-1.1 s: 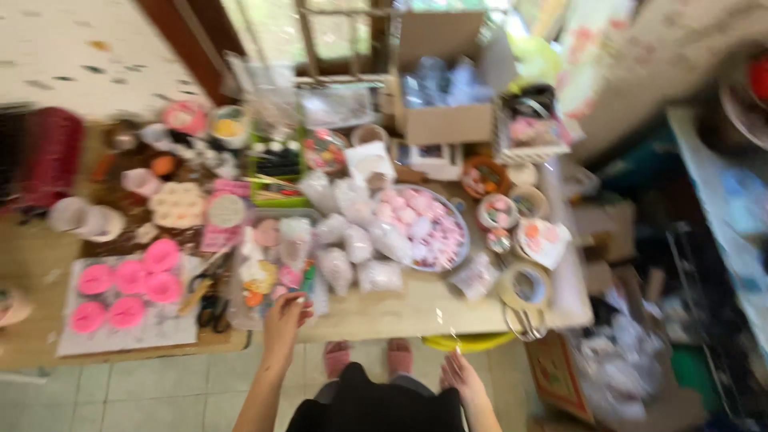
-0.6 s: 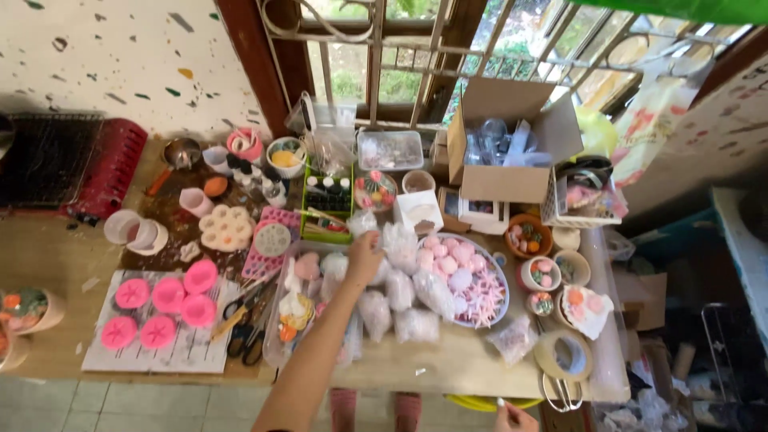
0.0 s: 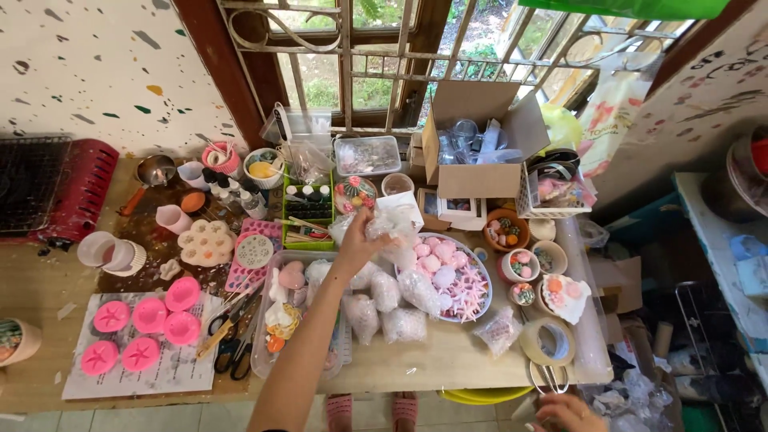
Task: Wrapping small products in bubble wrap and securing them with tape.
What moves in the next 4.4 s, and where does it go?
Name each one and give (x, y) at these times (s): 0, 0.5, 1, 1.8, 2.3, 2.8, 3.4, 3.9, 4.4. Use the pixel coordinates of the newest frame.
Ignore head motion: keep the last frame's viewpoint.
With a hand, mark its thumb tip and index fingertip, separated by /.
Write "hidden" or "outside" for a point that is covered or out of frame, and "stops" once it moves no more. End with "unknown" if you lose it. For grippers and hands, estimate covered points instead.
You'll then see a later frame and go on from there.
large bubble-wrapped bundle: (391, 232) (455, 426) outside outside outside outside (428, 428) (391, 325) (360, 237)
oblong bubble-wrapped bundle: (343, 229) (343, 229) (343, 229) (343, 229) (343, 229) (343, 229) (343, 229) (356, 232) (311, 204)
left hand: (388, 241)/(372, 228) (447, 368)/(471, 386) outside outside outside outside (387, 322)/(372, 314) (362, 226)/(343, 215) (311, 220)/(298, 203)
right hand: (538, 423)/(542, 414) outside outside outside outside outside outside/(439, 403) unknown

